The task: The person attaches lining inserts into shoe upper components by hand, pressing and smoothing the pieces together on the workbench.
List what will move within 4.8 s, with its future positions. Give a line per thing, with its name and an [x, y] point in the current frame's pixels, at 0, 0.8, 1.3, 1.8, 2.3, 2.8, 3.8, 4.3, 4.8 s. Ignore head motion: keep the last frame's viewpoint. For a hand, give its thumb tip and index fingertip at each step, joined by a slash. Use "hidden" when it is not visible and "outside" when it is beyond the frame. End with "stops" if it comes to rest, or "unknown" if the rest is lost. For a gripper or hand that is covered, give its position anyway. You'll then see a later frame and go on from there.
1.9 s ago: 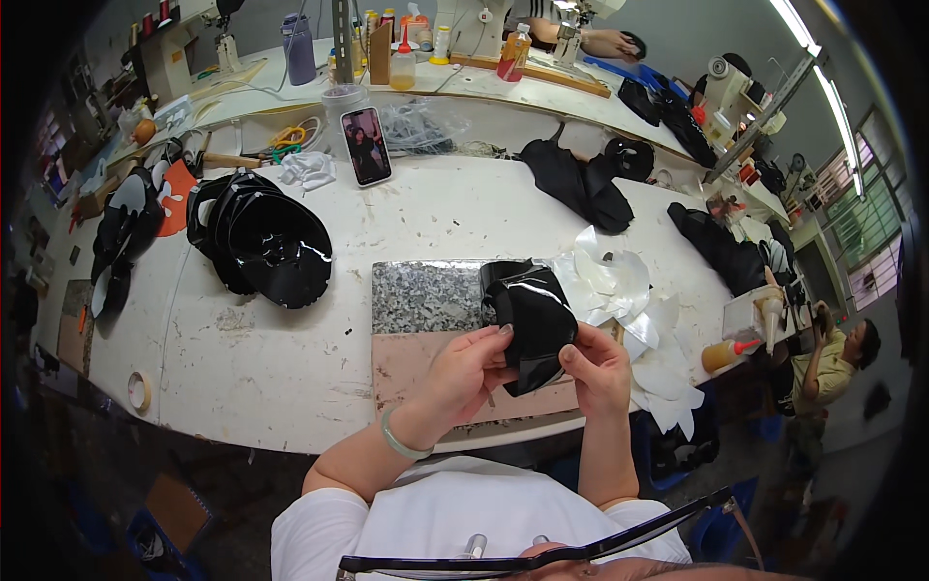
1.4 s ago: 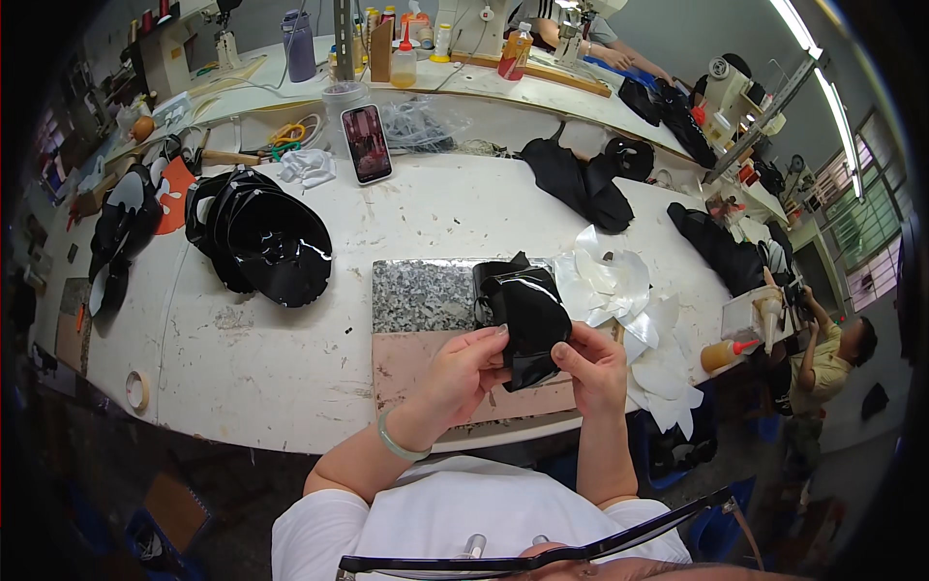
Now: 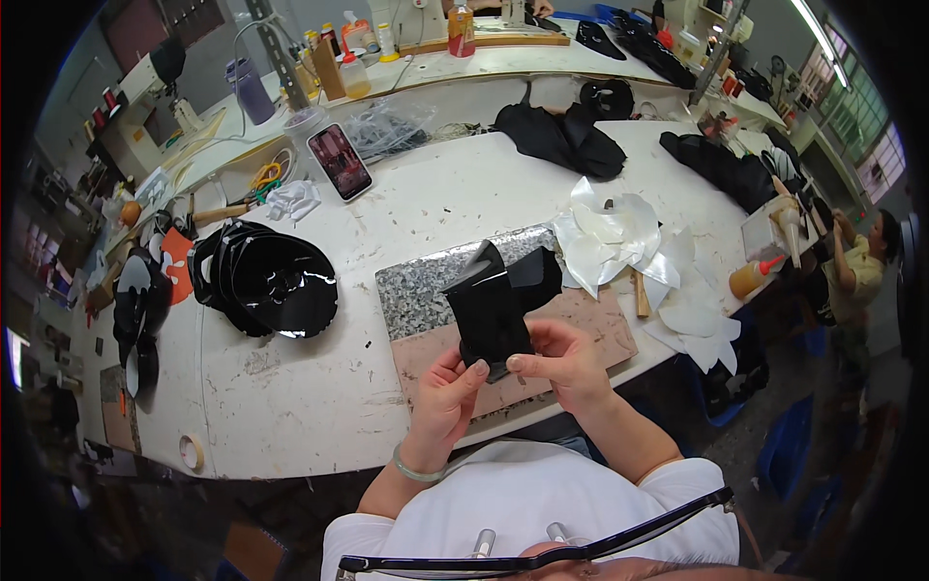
glossy black shoe upper with lining: [496, 305] [410, 308] [404, 307] [411, 308] [409, 312] [428, 331] [472, 329] [487, 331] [487, 383]
left hand: [481, 369]/[485, 340] [367, 320]/[353, 305] [349, 303]/[343, 298] [342, 297]/[346, 279] [342, 309]/[357, 293] [376, 307]/[376, 287] [453, 278]/[440, 284] [449, 343]/[421, 301] [446, 413]/[433, 387]
right hand: [515, 365]/[517, 318] [395, 269]/[377, 253] [404, 282]/[401, 275] [395, 287]/[394, 269] [394, 279]/[388, 267] [419, 316]/[421, 295] [490, 379]/[488, 373] [489, 326]/[475, 313] [467, 358]/[476, 342]

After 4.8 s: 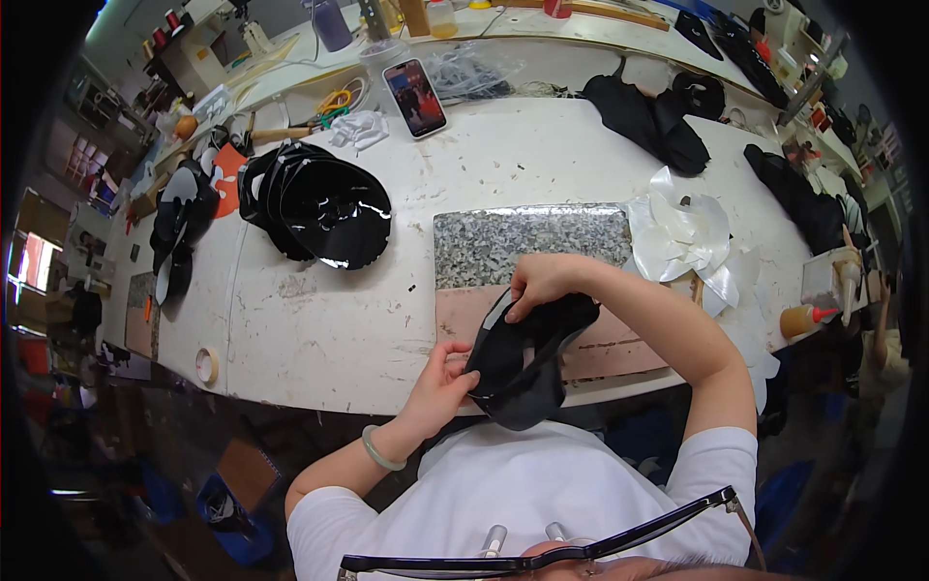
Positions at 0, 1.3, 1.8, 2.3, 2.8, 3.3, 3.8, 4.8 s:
glossy black shoe upper with lining: [525, 354] [541, 352] [540, 361] [552, 330] [525, 334] [516, 334] [511, 332] [521, 298]
left hand: [477, 375]/[470, 345] [499, 356]/[522, 320] [544, 316]/[551, 272] [523, 270]/[524, 260] [472, 305]/[476, 280] [474, 303]/[479, 306] [475, 312]/[482, 293] [495, 264]/[504, 257]
right hand: [512, 324]/[524, 308] [566, 314]/[586, 316] [560, 319]/[579, 314] [549, 296]/[557, 283] [521, 293]/[543, 289] [522, 310]/[532, 296] [515, 287]/[530, 278] [594, 269]/[588, 256]

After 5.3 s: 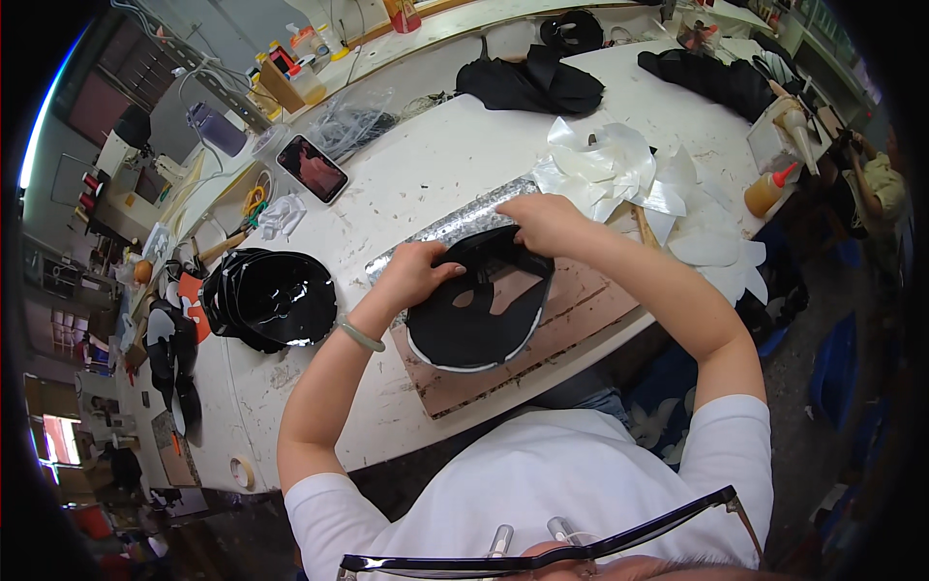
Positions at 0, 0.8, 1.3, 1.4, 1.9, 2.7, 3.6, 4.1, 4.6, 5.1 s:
glossy black shoe upper with lining: [480, 301] [472, 312] [482, 312] [484, 308] [485, 300] [494, 301] [456, 261] [454, 266] [460, 267] [461, 271]
left hand: [460, 271]/[447, 260] [452, 286]/[459, 264] [455, 272]/[454, 261] [459, 266]/[458, 256] [472, 245]/[468, 245] [495, 233]/[486, 229] [456, 339]/[463, 319] [456, 343]/[456, 313] [489, 341]/[485, 329] [494, 343]/[492, 334]
right hand: [513, 238]/[509, 226] [478, 261]/[484, 251] [482, 252]/[480, 244] [487, 249]/[485, 242] [493, 231]/[489, 219] [525, 230]/[522, 220] [517, 339]/[490, 301] [506, 337]/[498, 315] [510, 339]/[506, 322] [517, 341]/[512, 325]

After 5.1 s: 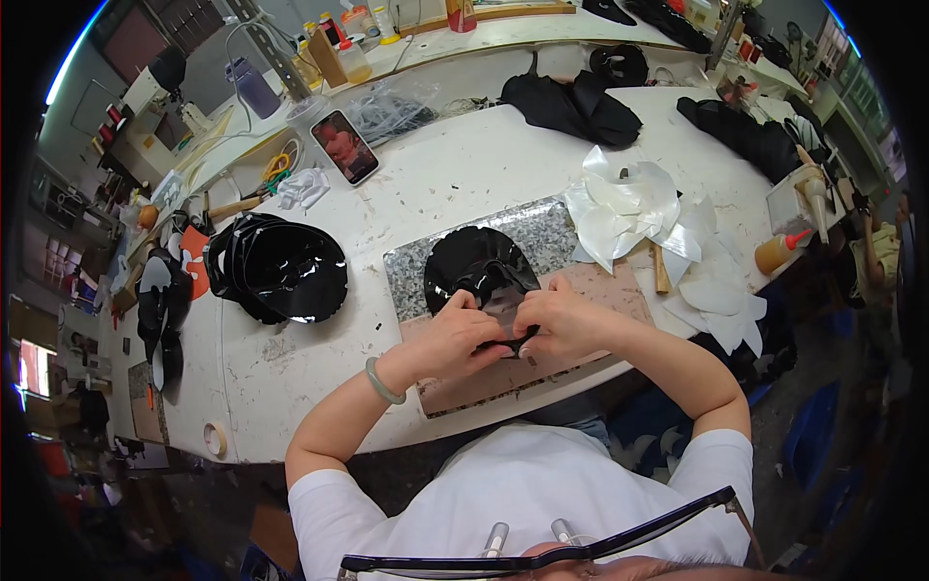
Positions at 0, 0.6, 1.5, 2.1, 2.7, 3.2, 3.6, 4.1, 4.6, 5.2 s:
glossy black shoe upper with lining: [483, 279] [458, 289] [502, 307] [505, 321] [498, 313] [500, 317] [491, 315] [493, 313] [496, 314] [506, 351]
left hand: [504, 355]/[504, 346] [482, 366]/[481, 359] [472, 375]/[480, 369] [470, 390]/[468, 387] [498, 364]/[483, 369] [487, 352]/[474, 356] [483, 388]/[465, 384] [495, 373]/[484, 375] [489, 355]/[469, 358] [459, 305]/[459, 317]
right hand: [526, 357]/[524, 341] [504, 362]/[513, 351] [538, 363]/[541, 351] [530, 374]/[514, 347] [509, 378]/[512, 358] [517, 380]/[522, 373] [511, 374]/[520, 362] [505, 359]/[516, 354] [558, 352]/[564, 309] [524, 309]/[524, 283]

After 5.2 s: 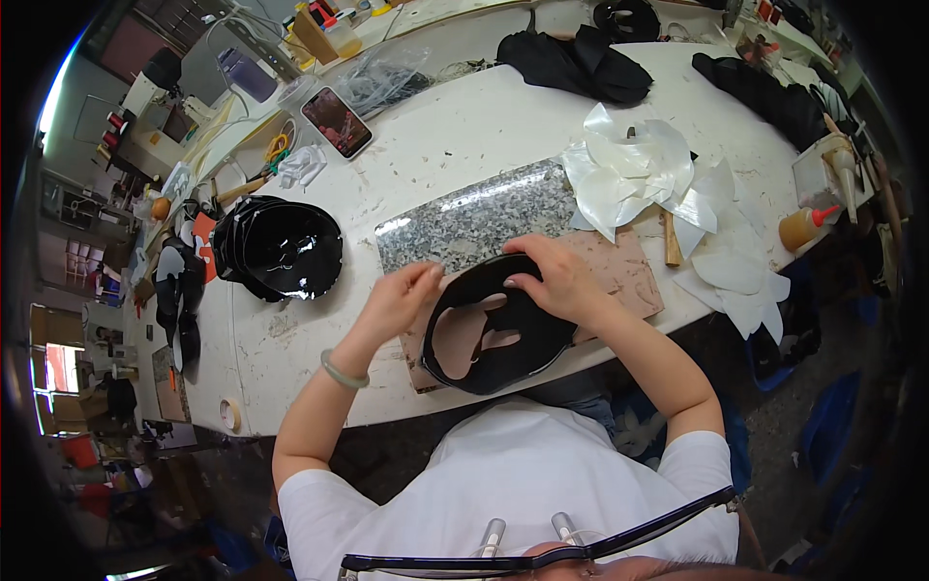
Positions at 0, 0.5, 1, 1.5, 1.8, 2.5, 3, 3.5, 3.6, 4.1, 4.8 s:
glossy black shoe upper with lining: [496, 324] [496, 330] [488, 325] [503, 333] [503, 352] [520, 338] [490, 308] [492, 328] [499, 330] [533, 257] [545, 289]
left hand: [446, 276]/[450, 288] [483, 256]/[487, 271] [489, 247]/[486, 263] [465, 338]/[476, 306] [493, 270]/[493, 262] [489, 298]/[482, 233] [440, 331]/[450, 297] [446, 346]/[462, 334] [464, 337]/[478, 315] [505, 291]/[498, 264] [523, 318]/[526, 297]
right hand: [514, 280]/[513, 252] [503, 282]/[506, 263] [509, 337]/[513, 328] [515, 290]/[505, 278] [521, 301]/[509, 298] [540, 304]/[528, 295] [487, 281]/[496, 266] [504, 306]/[510, 280] [510, 304]/[510, 282] [494, 285]/[496, 274] [550, 410]/[541, 358]

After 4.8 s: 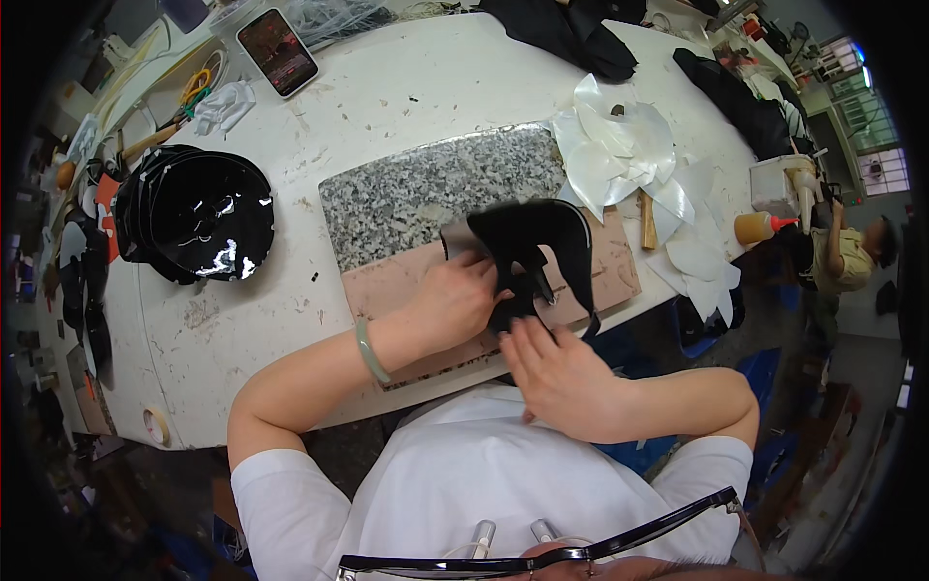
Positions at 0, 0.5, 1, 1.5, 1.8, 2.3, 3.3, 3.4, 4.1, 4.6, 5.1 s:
glossy black shoe upper with lining: [531, 267] [530, 260] [515, 226] [522, 252] [525, 256] [528, 251] [532, 270] [534, 271] [521, 274] [529, 265] [517, 265]
left hand: [504, 298]/[507, 274] [493, 280]/[492, 259] [474, 259]/[458, 226] [479, 269]/[468, 224] [485, 272]/[473, 224] [487, 299]/[495, 266] [482, 254]/[468, 167] [496, 248]/[475, 156] [495, 268]/[496, 201] [489, 261]/[499, 213] [469, 224]/[474, 198]
right hand: [538, 398]/[528, 344] [474, 379]/[506, 312] [474, 315]/[499, 260] [513, 218]/[512, 212] [523, 224]/[521, 214] [484, 208]/[489, 189] [517, 202]/[494, 201] [518, 201]/[499, 198] [555, 272]/[527, 242] [547, 227]/[531, 210] [519, 211]/[529, 196]

